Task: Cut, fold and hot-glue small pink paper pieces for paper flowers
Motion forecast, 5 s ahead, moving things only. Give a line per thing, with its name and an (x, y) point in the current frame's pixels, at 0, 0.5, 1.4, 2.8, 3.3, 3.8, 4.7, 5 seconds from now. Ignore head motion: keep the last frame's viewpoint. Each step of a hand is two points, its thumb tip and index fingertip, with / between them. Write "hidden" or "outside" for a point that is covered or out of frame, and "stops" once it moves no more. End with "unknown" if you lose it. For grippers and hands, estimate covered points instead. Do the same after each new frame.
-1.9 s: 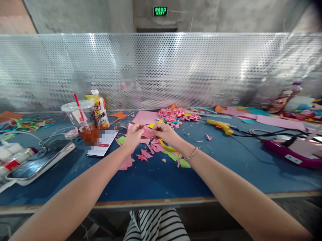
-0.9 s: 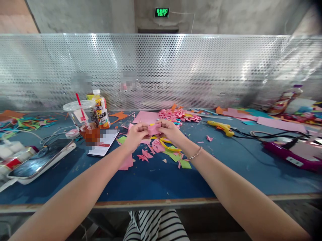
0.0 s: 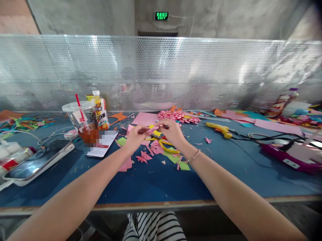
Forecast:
left hand: (150, 133)/(149, 130) (148, 129)/(144, 125) (148, 128)/(144, 123) (150, 132)/(149, 124) (150, 133)/(150, 124) (150, 130)/(147, 122) (150, 130)/(149, 125) (151, 130)/(150, 125)
right hand: (159, 127)/(154, 126) (157, 129)/(152, 128) (152, 131)/(152, 128) (152, 133)/(155, 131) (152, 134)/(153, 131) (153, 131)/(154, 129) stops

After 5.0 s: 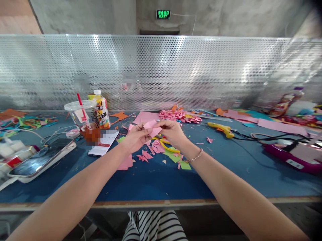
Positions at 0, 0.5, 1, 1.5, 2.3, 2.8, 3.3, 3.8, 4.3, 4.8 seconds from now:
left hand: (152, 129)/(151, 125) (151, 129)/(151, 125) (152, 130)/(151, 128) (152, 131)/(149, 128) (150, 128)/(149, 128) (151, 129)/(150, 129) (156, 132)/(157, 130) (155, 129)/(155, 127) stops

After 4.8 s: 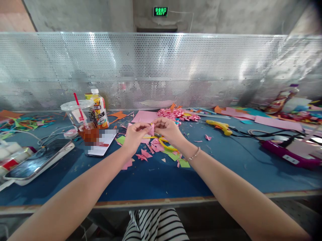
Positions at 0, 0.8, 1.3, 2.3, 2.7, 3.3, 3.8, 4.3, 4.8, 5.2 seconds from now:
right hand: (153, 130)/(153, 124) (152, 129)/(150, 127) (151, 128)/(152, 129) (153, 125)/(152, 126) (152, 128)/(152, 127) (156, 126)/(153, 121) (157, 123)/(153, 122) (157, 126)/(153, 122) (161, 128)/(154, 127) (157, 127)/(153, 127)

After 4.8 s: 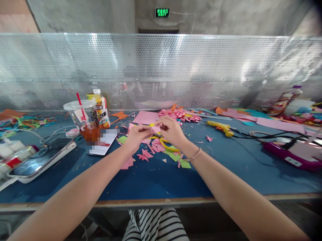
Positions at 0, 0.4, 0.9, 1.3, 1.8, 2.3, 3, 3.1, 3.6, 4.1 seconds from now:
left hand: (155, 130)/(154, 128) (153, 128)/(152, 126) (151, 126)/(152, 126) (151, 126)/(152, 126) (152, 126)/(152, 124) (152, 126)/(153, 124) (149, 125)/(149, 124) (149, 124)/(149, 124) (152, 127)/(151, 126) (152, 127)/(150, 127)
right hand: (162, 128)/(155, 127) (158, 128)/(154, 127) (156, 127)/(153, 127) (155, 127)/(154, 127) (156, 127)/(153, 126) (156, 127)/(152, 127) (152, 130)/(152, 121) (152, 128)/(151, 123) stops

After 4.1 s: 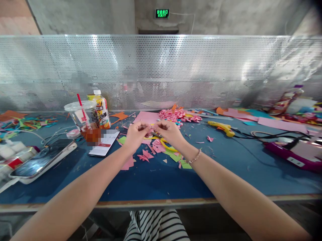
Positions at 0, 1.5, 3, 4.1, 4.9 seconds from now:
small folded pink paper piece: (151, 128) (143, 126) (139, 123) (139, 121) (150, 129)
yellow-handled scissors: (166, 145) (169, 133) (156, 132) (156, 130) (161, 143)
left hand: (153, 127)/(150, 127) (144, 123)/(142, 125) (141, 120)/(139, 122) (143, 121)/(141, 123) (151, 129)/(148, 126)
right hand: (153, 127)/(153, 129) (166, 134)/(168, 135) (146, 134)/(152, 140) (149, 131)/(156, 139) (153, 129)/(153, 131)

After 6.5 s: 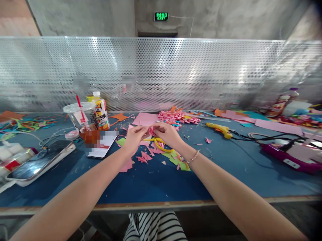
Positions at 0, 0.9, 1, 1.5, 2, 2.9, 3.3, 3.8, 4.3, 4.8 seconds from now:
right hand: (155, 131)/(150, 129) (155, 130)/(151, 127) (154, 130)/(151, 128) (154, 130)/(149, 129) (154, 130)/(149, 128) (156, 132)/(150, 134) (156, 135)/(151, 137) (154, 127)/(153, 129) (152, 131)/(152, 134) (151, 131)/(152, 134)

